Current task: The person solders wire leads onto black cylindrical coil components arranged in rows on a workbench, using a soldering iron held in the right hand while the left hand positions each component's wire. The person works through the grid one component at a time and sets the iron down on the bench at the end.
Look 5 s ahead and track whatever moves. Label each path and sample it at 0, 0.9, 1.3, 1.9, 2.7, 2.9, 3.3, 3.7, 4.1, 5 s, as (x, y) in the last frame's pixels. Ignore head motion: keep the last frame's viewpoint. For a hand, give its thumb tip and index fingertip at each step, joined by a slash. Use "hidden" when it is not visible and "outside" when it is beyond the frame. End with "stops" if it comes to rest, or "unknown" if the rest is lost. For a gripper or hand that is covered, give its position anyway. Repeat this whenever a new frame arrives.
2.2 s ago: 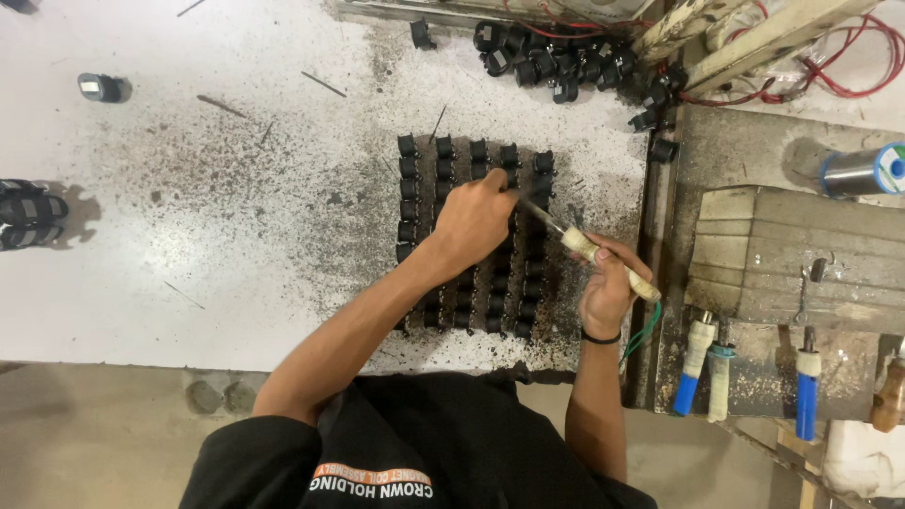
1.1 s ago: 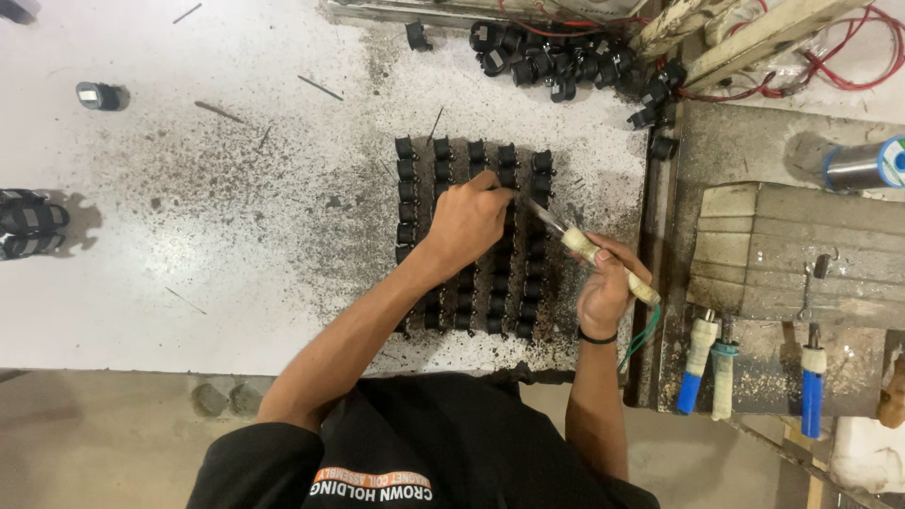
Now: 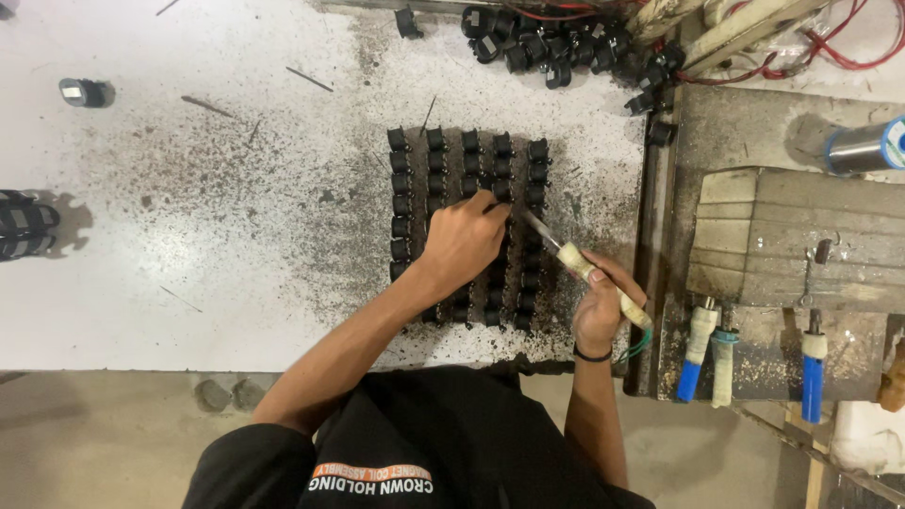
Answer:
soldering iron with cream handle and green cord: (584, 269) (583, 265) (578, 264) (579, 290) (580, 287) (576, 287) (573, 291) (605, 278) (580, 267) (609, 274)
left hand: (497, 220)/(503, 210) (493, 213)/(498, 210) (497, 213)/(496, 210) (491, 240)/(501, 229) (488, 241)/(507, 224) (488, 242)/(498, 231) (491, 238)/(496, 231) (482, 229)/(508, 227) (487, 213)/(497, 203) (495, 215)/(495, 210)
right hand: (601, 272)/(596, 253) (596, 268)/(591, 250) (594, 271)/(588, 248) (593, 300)/(588, 275) (599, 292)/(591, 272) (596, 294)/(589, 276) (591, 298)/(585, 277) (621, 287)/(618, 269) (595, 276)/(592, 255) (621, 284)/(619, 265)

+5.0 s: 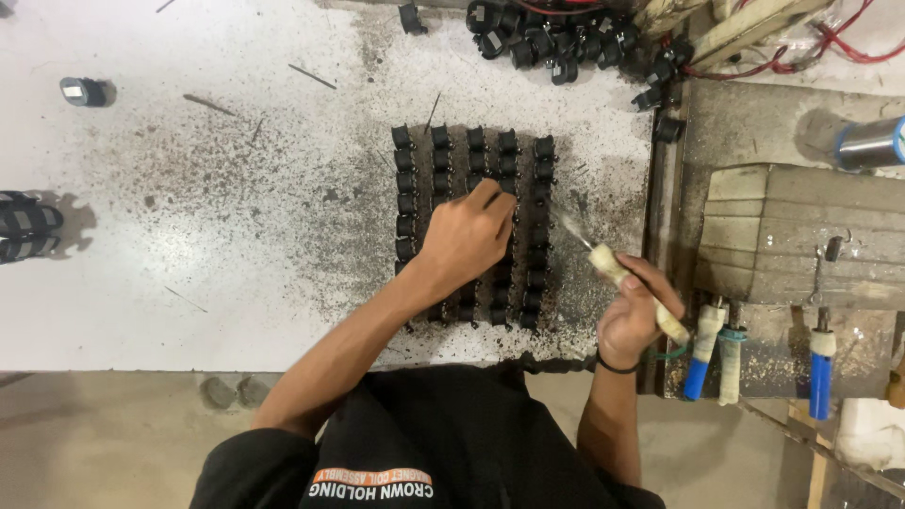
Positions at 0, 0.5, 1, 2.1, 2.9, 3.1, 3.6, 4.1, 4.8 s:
soldering iron with cream handle and green cord: (618, 273) (584, 288) (602, 296) (583, 303) (584, 307) (574, 311) (585, 331) stops
left hand: (502, 214)/(503, 209) (499, 239)/(507, 224) (499, 233)/(502, 223) (501, 260)/(510, 243) (496, 257)/(505, 246) (497, 254)/(504, 249) (493, 279)/(508, 266) (504, 285)/(507, 268) (500, 272)/(504, 267)
right hand: (631, 284)/(629, 264) (597, 300)/(592, 279) (616, 303)/(607, 284) (598, 311)/(589, 290) (595, 318)/(592, 292) (585, 322)/(579, 297) (599, 344)/(595, 317) (600, 335)/(592, 313) (591, 339)/(584, 316)

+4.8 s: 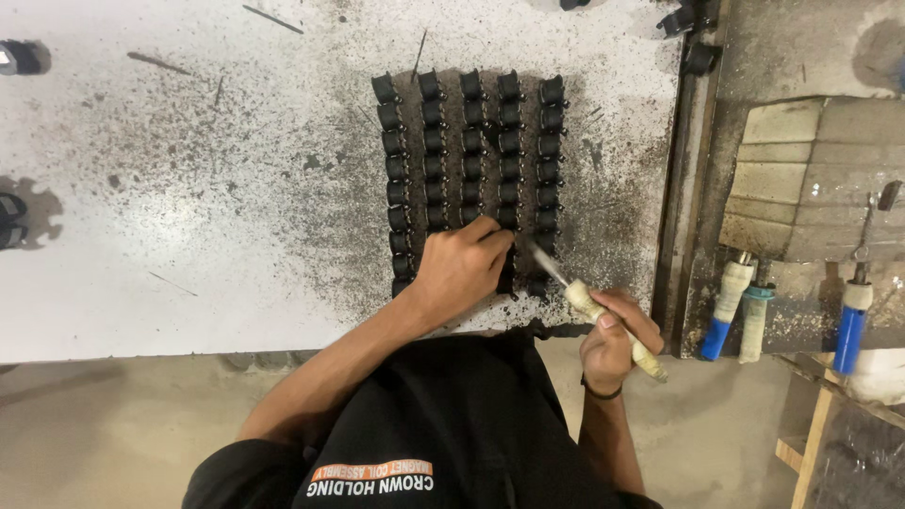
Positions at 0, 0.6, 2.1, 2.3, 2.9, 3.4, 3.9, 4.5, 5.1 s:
soldering iron with cream handle and green cord: (593, 308) (596, 328) (583, 342) (617, 348) (591, 355) (599, 340) (595, 347) (642, 357) (845, 412)
left hand: (503, 246)/(508, 240) (499, 280)/(510, 261) (499, 272)/(507, 263) (496, 285)/(505, 269) (501, 309)/(509, 290) (497, 304)/(511, 281) (493, 302)/(506, 285) (487, 312)/(499, 298) (529, 396)/(544, 397)
right hand: (605, 318)/(598, 291) (611, 342)/(605, 315) (600, 356)/(594, 336) (637, 361)/(630, 338) (605, 369)/(600, 338) (621, 345)/(606, 325) (612, 363)/(604, 336) (663, 372)/(651, 345) (877, 437)/(858, 404)

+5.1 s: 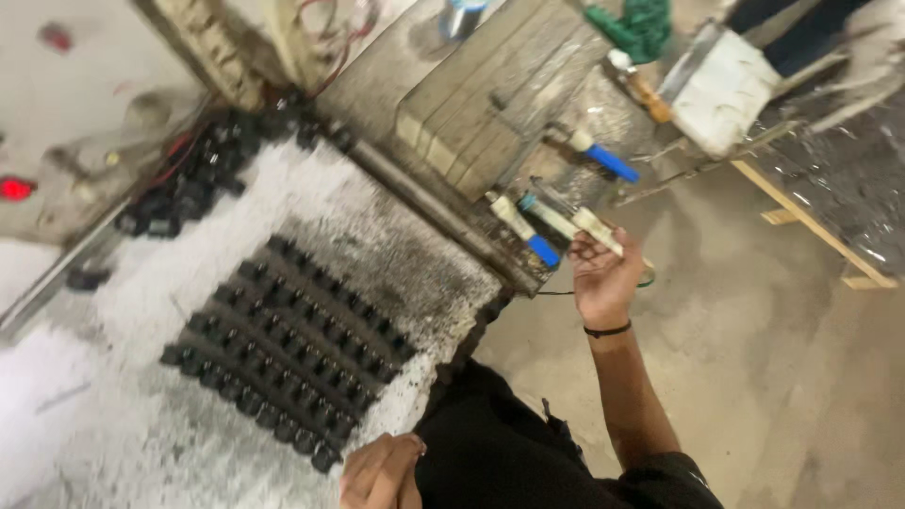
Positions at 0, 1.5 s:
soldering iron with cream handle and green cord: (598, 230) (579, 175)
left hand: (408, 448)/(407, 441) (289, 416)/(293, 417)
right hand: (623, 225)/(598, 219) (583, 164)/(587, 153)

